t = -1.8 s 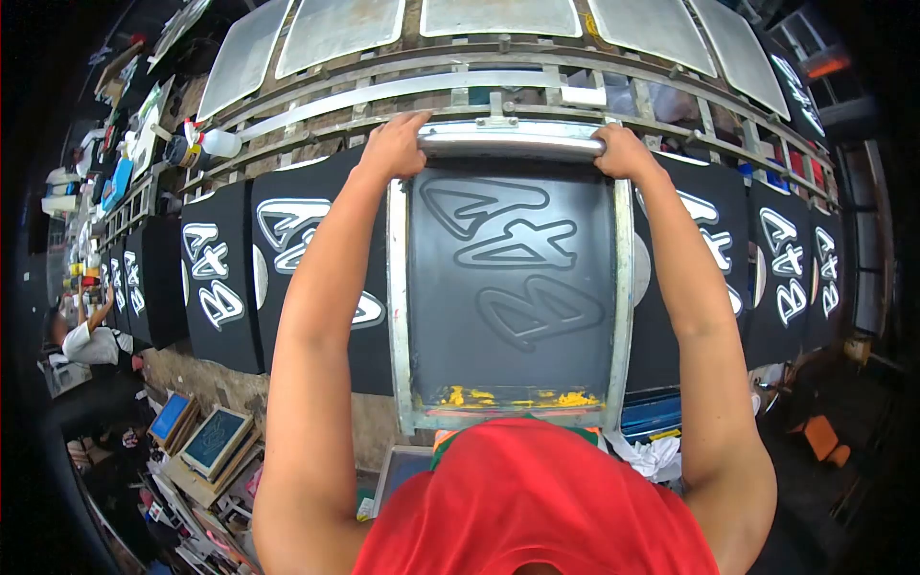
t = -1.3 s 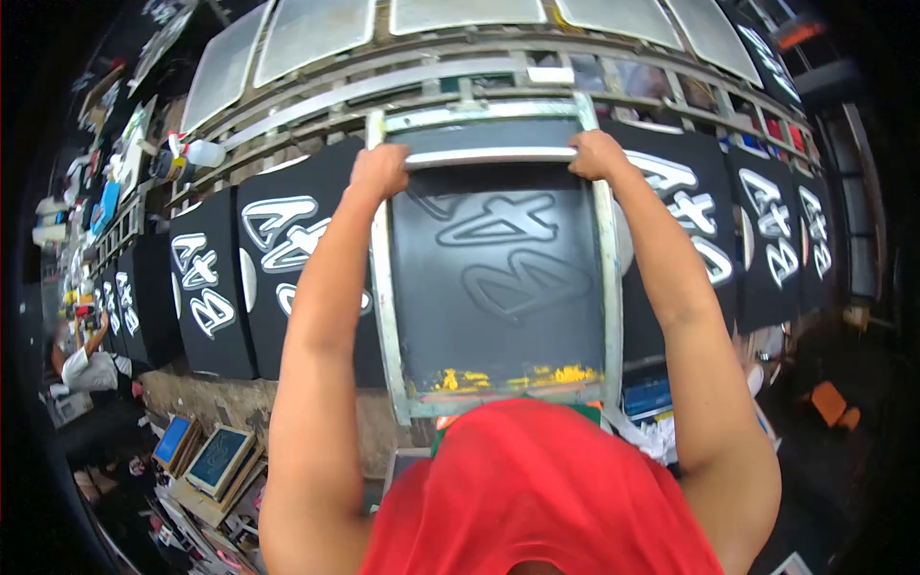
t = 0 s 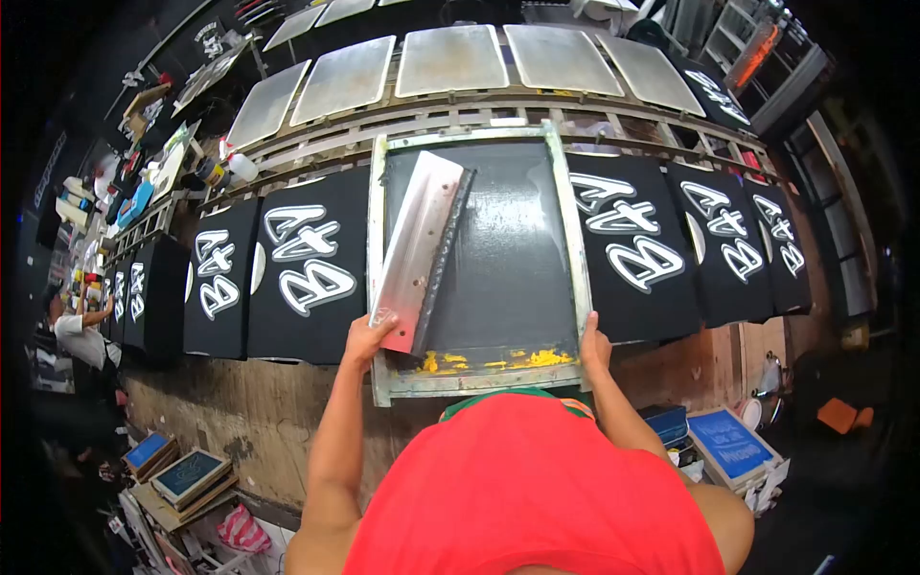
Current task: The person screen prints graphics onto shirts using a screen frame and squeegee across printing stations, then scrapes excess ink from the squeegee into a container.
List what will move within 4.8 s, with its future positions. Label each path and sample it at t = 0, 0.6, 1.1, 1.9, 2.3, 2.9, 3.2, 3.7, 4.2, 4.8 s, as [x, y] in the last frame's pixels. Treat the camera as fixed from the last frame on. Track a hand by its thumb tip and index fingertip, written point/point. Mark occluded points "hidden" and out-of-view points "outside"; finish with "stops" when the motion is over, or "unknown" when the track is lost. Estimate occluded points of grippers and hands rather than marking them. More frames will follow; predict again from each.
aluminum-handled squeegee: [423, 252] [596, 241] [600, 223] [588, 221] [606, 205] [628, 192] [646, 200] [626, 173] [642, 291] [620, 185]
metal screen printing frame with gray mesh: [479, 259] [625, 257] [618, 250] stops
left hand: [396, 315]/[395, 312] [587, 297]/[577, 300] [594, 284]/[583, 287] [580, 274]/[568, 277] [605, 269]/[602, 264] [627, 259]/[622, 256] [606, 237]/[592, 235] [567, 164]/[573, 160] [582, 307]/[587, 279] [564, 182]/[568, 172]
right hand: [594, 308]/[585, 337] [719, 290]/[706, 315] [718, 287]/[711, 300] [701, 289]/[703, 296] [708, 264]/[707, 260] [708, 219]/[705, 207] [707, 218]/[716, 175] [672, 181]/[662, 168] [693, 298]/[682, 275] [668, 188]/[656, 180]

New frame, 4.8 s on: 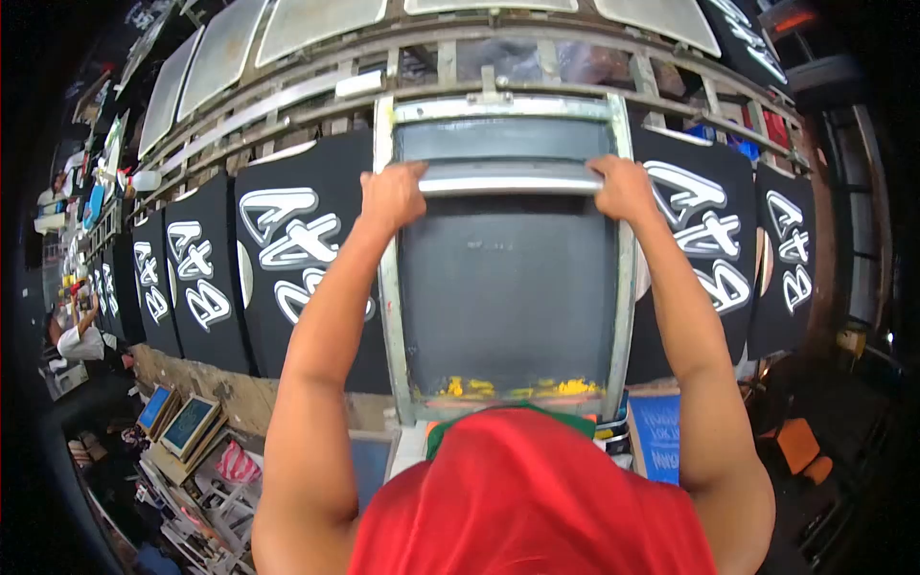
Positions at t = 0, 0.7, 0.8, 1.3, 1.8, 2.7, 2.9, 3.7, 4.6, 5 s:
aluminum-handled squeegee: [510, 180] [510, 141] [511, 161] [512, 320] [511, 263] [505, 125] [505, 119] [505, 114] [512, 411] [463, 303]
left hand: [408, 188]/[422, 165] [413, 153]/[426, 128] [411, 175]/[422, 147] [414, 332]/[425, 293] [410, 275]/[422, 243] [402, 138]/[411, 117] [400, 129]/[409, 111] [405, 122]/[411, 100] [423, 416]/[433, 400] [424, 368]/[411, 355]
right hand: [606, 185]/[590, 165] [602, 147]/[588, 127] [607, 164]/[591, 143] [605, 332]/[593, 300] [606, 270]/[595, 243] [605, 137]/[599, 120] [602, 131]/[599, 116] [603, 123]/[594, 108] [595, 417]/[590, 400] [635, 338]/[619, 348]

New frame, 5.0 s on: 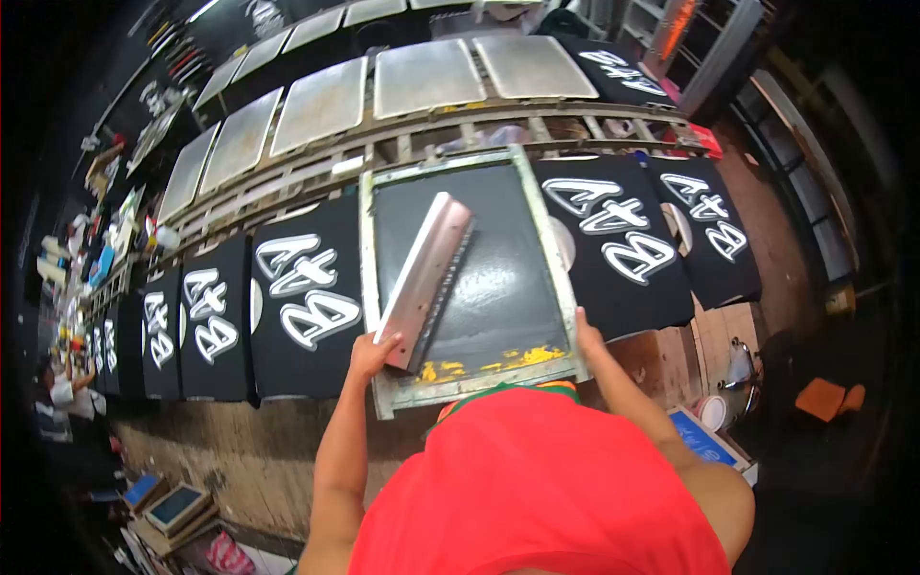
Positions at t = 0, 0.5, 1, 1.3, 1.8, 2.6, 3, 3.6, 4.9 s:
aluminum-handled squeegee: [425, 280] [561, 248] [616, 227] [600, 229] [616, 228] [607, 184] [638, 264] [646, 288] [602, 178]
metal screen printing frame with gray mesh: [470, 276] [584, 255] [614, 243] stops
left hand: [400, 333]/[390, 335] [539, 308]/[525, 309] [611, 280]/[589, 283] [598, 278]/[579, 283] [599, 276]/[580, 282] [556, 189]/[559, 181] [581, 280]/[583, 261] [591, 314]/[592, 285] [551, 182]/[553, 169]
right hand: [578, 307]/[574, 331] [685, 295]/[675, 321] [709, 272]/[703, 288] [701, 274]/[698, 286] [693, 248]/[698, 234] [653, 184]/[642, 177] [685, 261]/[675, 248] [692, 283]/[681, 270] [647, 176]/[636, 167]

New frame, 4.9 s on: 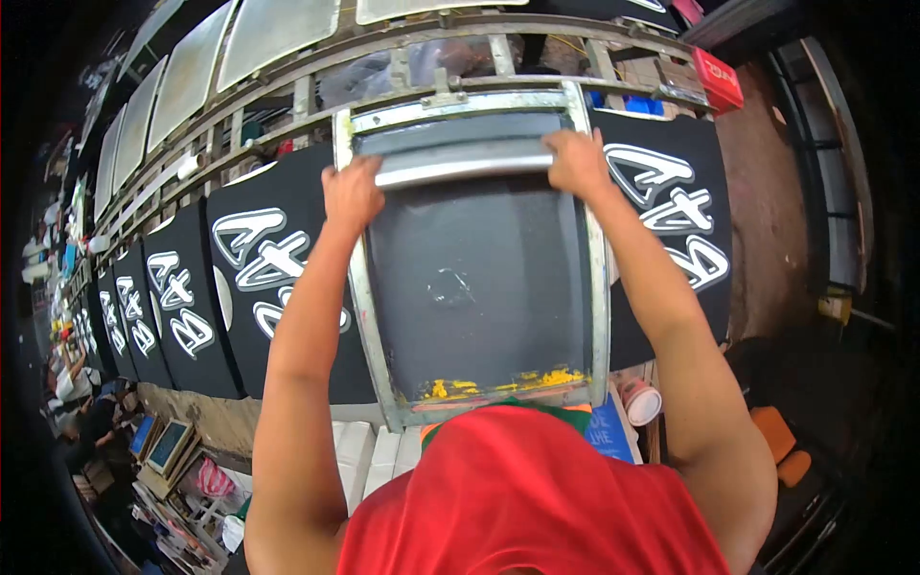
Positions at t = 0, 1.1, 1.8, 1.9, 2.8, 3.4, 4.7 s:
aluminum-handled squeegee: [464, 164] [462, 128] [451, 117] [455, 116] [495, 386] [431, 308] [668, 252]
metal screen printing frame with gray mesh: [477, 259] [477, 259] [477, 259] [477, 259] [477, 259] [491, 271] [663, 242]
left hand: [369, 183]/[377, 156] [354, 153]/[363, 128] [348, 146]/[351, 96] [353, 141]/[360, 93] [406, 398]/[411, 380] [403, 372]/[388, 358] [647, 314]/[620, 308]
right hand: [561, 159]/[547, 138] [563, 132]/[556, 113] [558, 122]/[551, 102] [558, 122]/[552, 99] [584, 386]/[576, 365] [622, 331]/[607, 335] [736, 297]/[720, 308]

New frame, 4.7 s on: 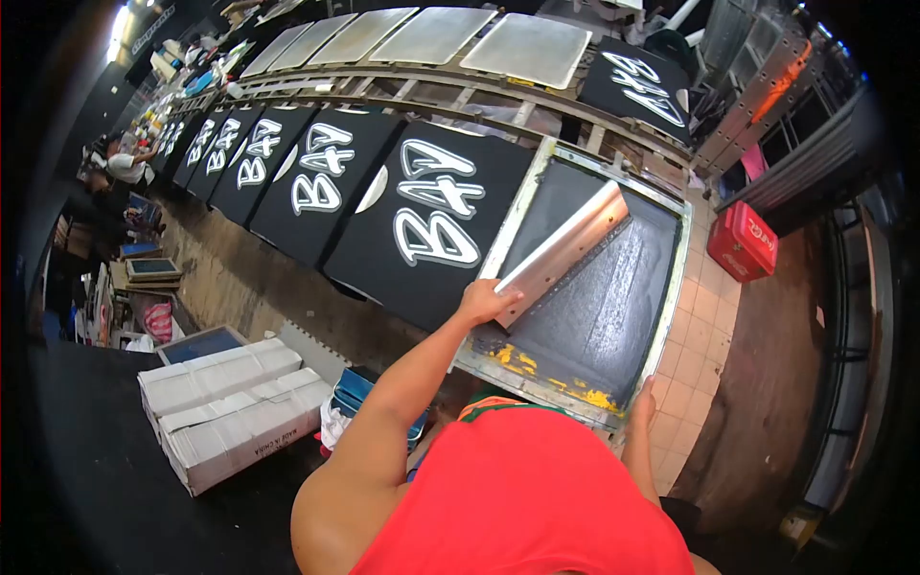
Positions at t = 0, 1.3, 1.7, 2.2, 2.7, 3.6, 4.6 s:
aluminum-handled squeegee: [562, 254] [606, 239] [586, 294] [583, 313] [613, 207] [616, 201] [623, 190]
left hand: [521, 293]/[507, 290] [541, 215]/[558, 198] [517, 266]/[534, 251] [508, 287]/[528, 269] [551, 181]/[562, 174] [554, 177]/[567, 169] [560, 162]/[570, 154]
right hand: [651, 372]/[634, 390] [665, 273]/[661, 255] [643, 331]/[645, 303] [642, 349]/[641, 325] [671, 237]/[664, 219] [671, 232]/[666, 216] [680, 225]/[678, 213]

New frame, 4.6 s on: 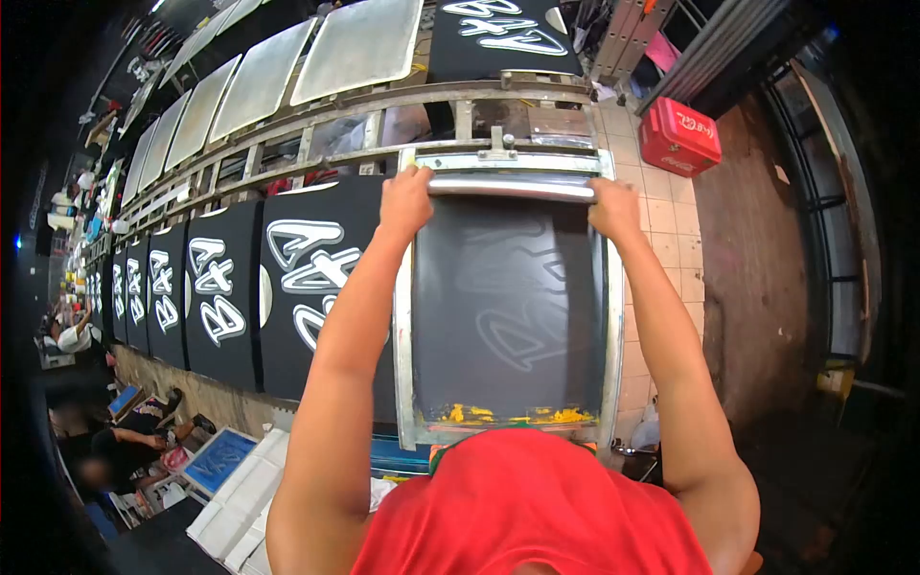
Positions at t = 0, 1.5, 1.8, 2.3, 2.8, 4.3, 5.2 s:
aluminum-handled squeegee: [510, 187] [509, 371] [520, 408] [489, 335] [726, 412] [652, 14] outside
metal screen printing frame with gray mesh: [510, 295] [510, 295] [510, 295] [541, 297] [727, 392] [637, 30] outside
left hand: [421, 188]/[428, 172] [421, 380]/[430, 358] [428, 426]/[433, 406] [451, 408]/[444, 390] [665, 432]/[653, 419] [672, 53]/[664, 57] outside
right hand: [598, 199]/[591, 184] [598, 380]/[588, 360] [606, 410]/[648, 390] [642, 403]/[635, 406] [723, 499]/[701, 493] [730, 54]/[723, 71] outside

